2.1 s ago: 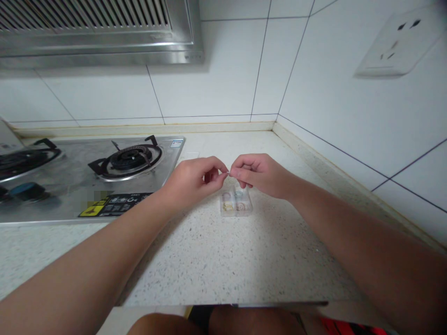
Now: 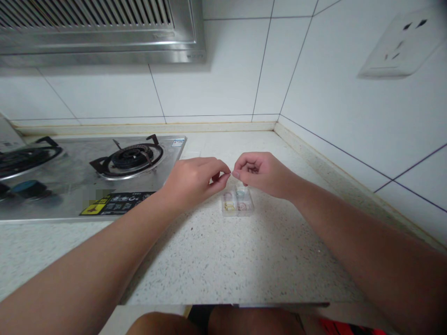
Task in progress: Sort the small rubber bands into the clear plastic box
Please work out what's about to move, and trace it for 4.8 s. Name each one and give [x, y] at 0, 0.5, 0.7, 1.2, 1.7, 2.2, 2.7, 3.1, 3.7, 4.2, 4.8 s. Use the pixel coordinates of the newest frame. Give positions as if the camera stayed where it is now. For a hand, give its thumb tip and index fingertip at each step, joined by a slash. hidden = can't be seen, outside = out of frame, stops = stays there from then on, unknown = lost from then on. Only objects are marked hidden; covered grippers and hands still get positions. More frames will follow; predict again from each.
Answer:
right hand: [231, 176]/[237, 177] [231, 175]/[236, 173] [231, 174]/[235, 173] [231, 172]/[234, 172] [232, 173]/[233, 167] [233, 172]/[233, 166] [233, 171]/[234, 169] [233, 172]/[234, 168] [233, 171]/[234, 168] [233, 171]/[234, 170] [233, 167]/[234, 169]

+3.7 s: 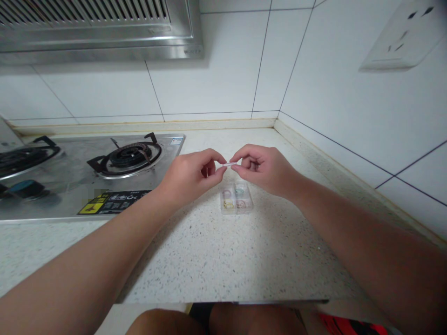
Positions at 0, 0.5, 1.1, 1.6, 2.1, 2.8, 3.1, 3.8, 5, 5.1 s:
small pale purple rubber band: [229, 165] [229, 164] [229, 162] [228, 164] [227, 186] hidden hidden hidden hidden hidden
small light pink rubber band: hidden hidden hidden hidden hidden hidden hidden [185, 179] [230, 176] [230, 176]
left hand: [224, 170]/[224, 165] [224, 169]/[224, 167] [224, 170]/[223, 168] [218, 166]/[219, 165] [217, 166]/[217, 167] [194, 148]/[194, 151] [185, 174]/[185, 176] [179, 180]/[181, 181] [227, 179]/[227, 179] [227, 178]/[228, 178]
right hand: [232, 169]/[232, 165] [231, 168]/[233, 167] [231, 165]/[232, 166] [232, 168]/[234, 170] [233, 185]/[232, 187] [237, 178]/[236, 179] [238, 177]/[236, 179] [237, 177]/[236, 179] [232, 177]/[235, 176] [231, 179]/[235, 177]

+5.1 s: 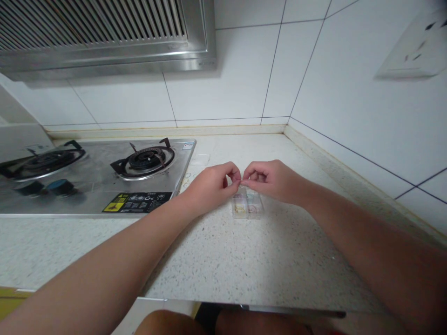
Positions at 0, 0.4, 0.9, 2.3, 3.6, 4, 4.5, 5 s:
small light pink rubber band: [241, 181] [240, 178] [240, 176] [240, 174] [240, 176] [241, 178] [240, 172] [240, 173]
left hand: [239, 183]/[239, 183] [239, 182]/[238, 181] [237, 180]/[237, 181] [237, 178]/[239, 181] [238, 179]/[238, 181] [239, 180]/[238, 180] [238, 172]/[235, 176] [237, 173]/[235, 177]
right hand: [242, 184]/[245, 183] [242, 182]/[246, 181] [243, 179]/[244, 180] [244, 174]/[246, 175] [244, 180]/[252, 179] [243, 182]/[249, 181] [242, 183]/[245, 174] [244, 179]/[245, 176]

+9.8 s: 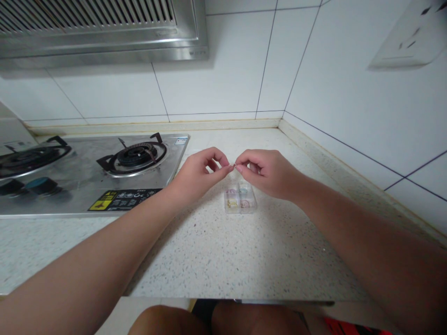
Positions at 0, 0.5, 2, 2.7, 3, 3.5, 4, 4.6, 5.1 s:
small light pink rubber band: [235, 167] [233, 167] [222, 157] [224, 160] [231, 160] [230, 160] [232, 162] stops
left hand: [233, 168]/[227, 168] [232, 166]/[225, 166] [230, 155]/[231, 159] [232, 157]/[231, 163] [235, 159]/[234, 164] [236, 163]/[229, 166] [239, 166]/[230, 167] [235, 161]/[234, 169] [233, 157]/[234, 167]
right hand: [239, 169]/[238, 171] [238, 171]/[237, 173] [240, 174]/[238, 175] [240, 175]/[240, 176] [240, 176]/[239, 176] [239, 175]/[240, 177] stops

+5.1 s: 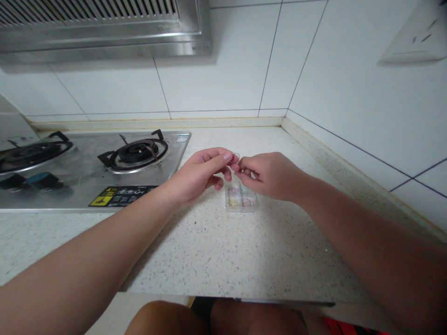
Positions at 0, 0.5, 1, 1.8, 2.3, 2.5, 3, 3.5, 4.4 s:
small light pink rubber band: [235, 159] [236, 160] [237, 159] [237, 161] [242, 179] [246, 188] [246, 197] [249, 202] [247, 205]
left hand: [235, 154]/[236, 165] [237, 164]/[240, 163] [239, 161]/[239, 165] [239, 158]/[237, 163] [229, 156]/[233, 163] [226, 159]/[230, 165] [228, 164]/[232, 169] [227, 165]/[229, 171] [228, 170]/[231, 176]
right hand: [241, 174]/[244, 177] [240, 174]/[243, 177] [241, 170]/[241, 172] [239, 161]/[242, 163] [245, 182]/[248, 184] [251, 192]/[255, 194] [248, 197]/[256, 199] [246, 204]/[257, 210] [247, 208]/[252, 212]

